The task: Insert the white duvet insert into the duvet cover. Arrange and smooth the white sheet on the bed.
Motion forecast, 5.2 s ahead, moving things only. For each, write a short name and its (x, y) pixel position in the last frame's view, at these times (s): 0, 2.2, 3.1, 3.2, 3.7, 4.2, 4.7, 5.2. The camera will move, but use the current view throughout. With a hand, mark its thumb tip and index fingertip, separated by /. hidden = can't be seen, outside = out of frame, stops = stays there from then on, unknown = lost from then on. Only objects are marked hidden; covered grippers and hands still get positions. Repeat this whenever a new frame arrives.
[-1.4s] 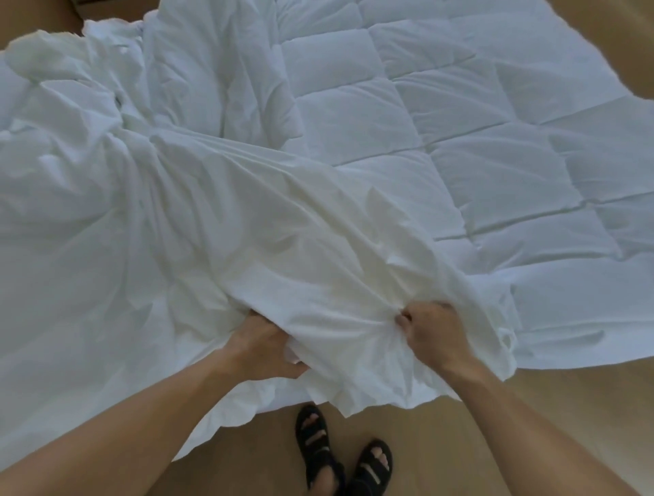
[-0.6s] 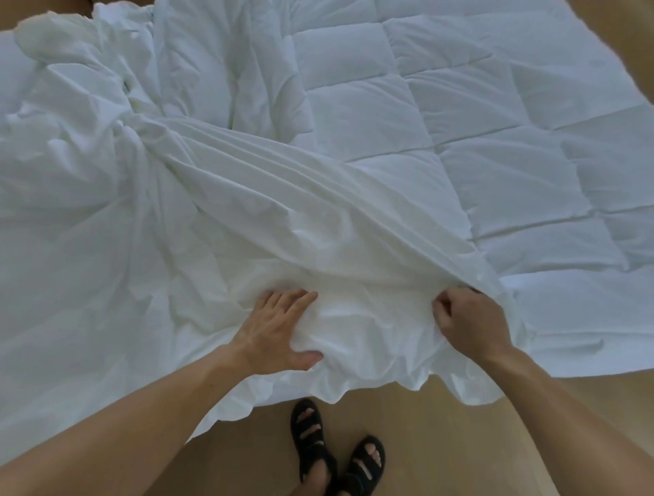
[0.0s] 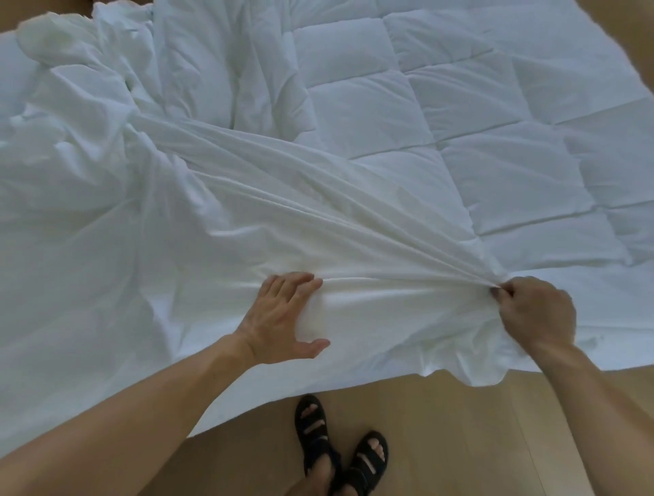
white duvet cover: (204, 245) (342, 236) (117, 88) stops
left hand: (325, 343)/(316, 281) (434, 332)/(421, 310) outside outside outside outside outside outside
right hand: (503, 291)/(508, 303) (578, 260)/(580, 282) outside outside outside outside outside outside

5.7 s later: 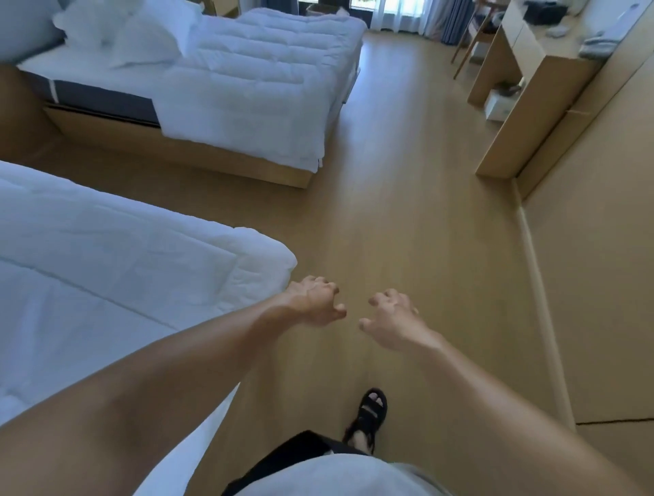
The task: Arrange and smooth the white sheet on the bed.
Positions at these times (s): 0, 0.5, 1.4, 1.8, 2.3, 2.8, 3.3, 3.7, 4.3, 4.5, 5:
left hand: (345, 306)/(335, 287) (331, 192)/(318, 189) (219, 85)/(208, 91) (146, 78)/(132, 86) (34, 63)/(27, 75) outside outside outside outside outside outside
right hand: (361, 318)/(371, 299) (347, 202)/(351, 194) (239, 83)/(235, 84) (163, 73)/(157, 75) (54, 59)/(48, 62) outside outside outside outside outside outside

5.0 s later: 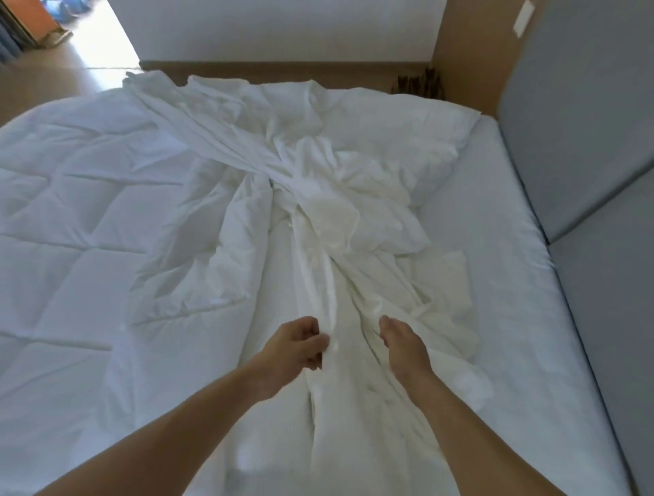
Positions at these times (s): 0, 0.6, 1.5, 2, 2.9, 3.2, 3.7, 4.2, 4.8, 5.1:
white duvet cover: (342, 225) (321, 215) (320, 201) (299, 221) (275, 232) (280, 231) (280, 229) (287, 226) (286, 236) (292, 243)
left hand: (330, 342)/(320, 347) (286, 284)/(292, 289) (288, 207)/(291, 212) (246, 344)/(259, 316) (163, 295)/(153, 301) (134, 191)/(142, 214) (112, 206)/(125, 209) (140, 212)/(100, 201) (171, 263)/(166, 222) (137, 243)/(139, 242)
right hand: (382, 316)/(382, 321) (330, 303)/(326, 311) (317, 330)/(303, 337) (227, 242)/(253, 262) (168, 244)/(176, 229) (161, 250)/(196, 236) (125, 205)/(182, 203) (180, 153)/(198, 165) (137, 195)/(153, 194) (149, 189)/(179, 207)

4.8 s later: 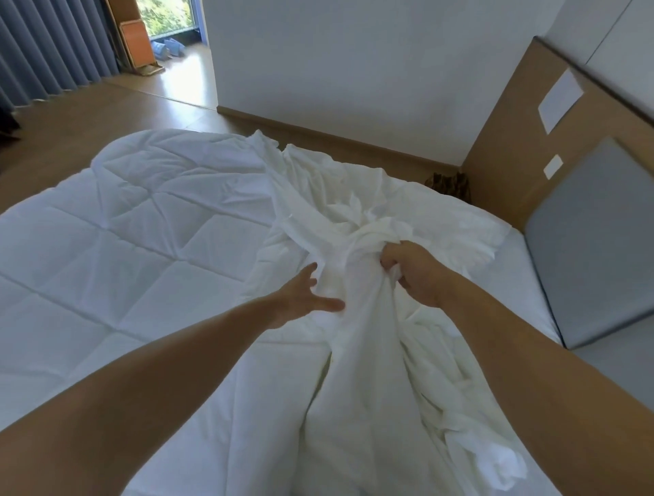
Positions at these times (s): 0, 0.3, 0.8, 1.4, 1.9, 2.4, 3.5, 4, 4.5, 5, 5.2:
white duvet cover: (378, 297) (379, 306) (360, 304) (345, 302) (353, 303) (363, 298) (369, 289) (347, 290) (331, 273) (336, 270) (338, 273)
left hand: (346, 305)/(322, 270) (323, 285)/(326, 285) (234, 268)/(233, 275) (259, 254)/(264, 242) (281, 293)/(288, 258) (298, 272)/(308, 279) (322, 347)/(322, 326) (276, 321)/(277, 317) (283, 302)/(277, 301) (282, 305)/(275, 278) (294, 317)/(288, 258)
right hand: (378, 265)/(368, 262) (369, 259)/(368, 270) (325, 336)/(342, 314) (308, 320)/(328, 312) (326, 321)/(329, 322) (342, 355)/(351, 331) (338, 309)/(333, 304) (297, 293)/(291, 300) (297, 305)/(294, 298) (309, 308)/(298, 296) (311, 296)/(303, 288)

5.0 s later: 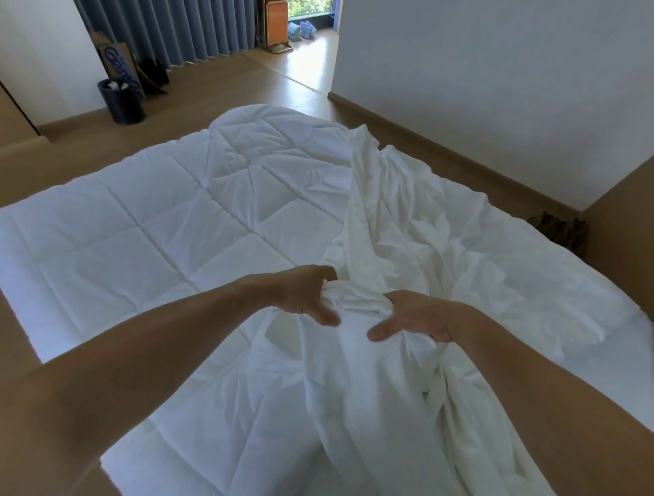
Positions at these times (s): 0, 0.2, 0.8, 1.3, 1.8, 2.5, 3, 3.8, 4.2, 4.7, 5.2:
left hand: (338, 324)/(339, 291) (347, 342)/(359, 274) (328, 331)/(326, 329) (334, 348)/(328, 337) (341, 329)/(341, 325) (326, 318)/(346, 315) (326, 323)/(345, 316) (311, 318)/(322, 319) (336, 330)/(332, 319) (344, 341)/(342, 329) (320, 326)/(337, 325)
right hand: (367, 339)/(357, 320) (372, 325)/(365, 312) (362, 337)/(351, 325) (356, 364)/(354, 346) (352, 321)/(348, 321) (355, 331)/(355, 326) (359, 322)/(354, 307) (355, 323)/(352, 318) (381, 340)/(378, 335) (367, 353)/(373, 336) (363, 342)/(358, 327)

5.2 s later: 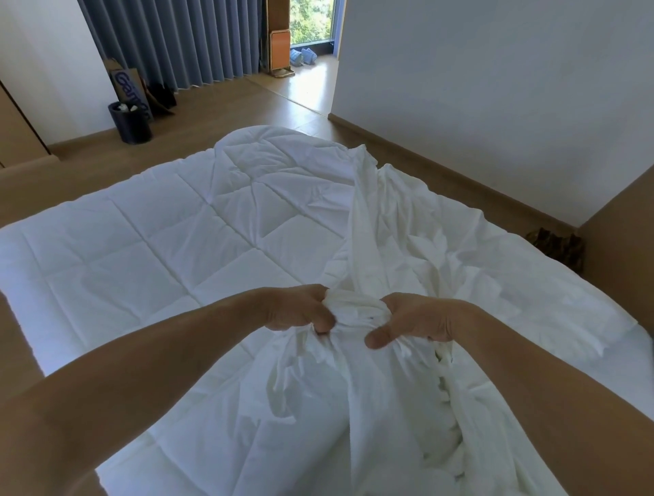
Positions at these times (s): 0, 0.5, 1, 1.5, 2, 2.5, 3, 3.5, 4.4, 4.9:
left hand: (321, 334)/(337, 334) (336, 342)/(344, 336) (349, 327)/(355, 317) (372, 347)/(383, 319) (343, 340)/(345, 332) (370, 342)/(367, 324) (373, 347)/(373, 267) (370, 354)/(384, 338) (340, 347)/(356, 340) (363, 364)/(363, 344)
right hand: (362, 349)/(357, 336) (379, 338)/(371, 338) (385, 378)/(363, 349) (386, 333)/(371, 314) (383, 362)/(380, 347) (386, 328)/(374, 324) (389, 340)/(377, 332) (388, 348)/(374, 334) (377, 353)/(366, 341) (373, 344)/(362, 335)

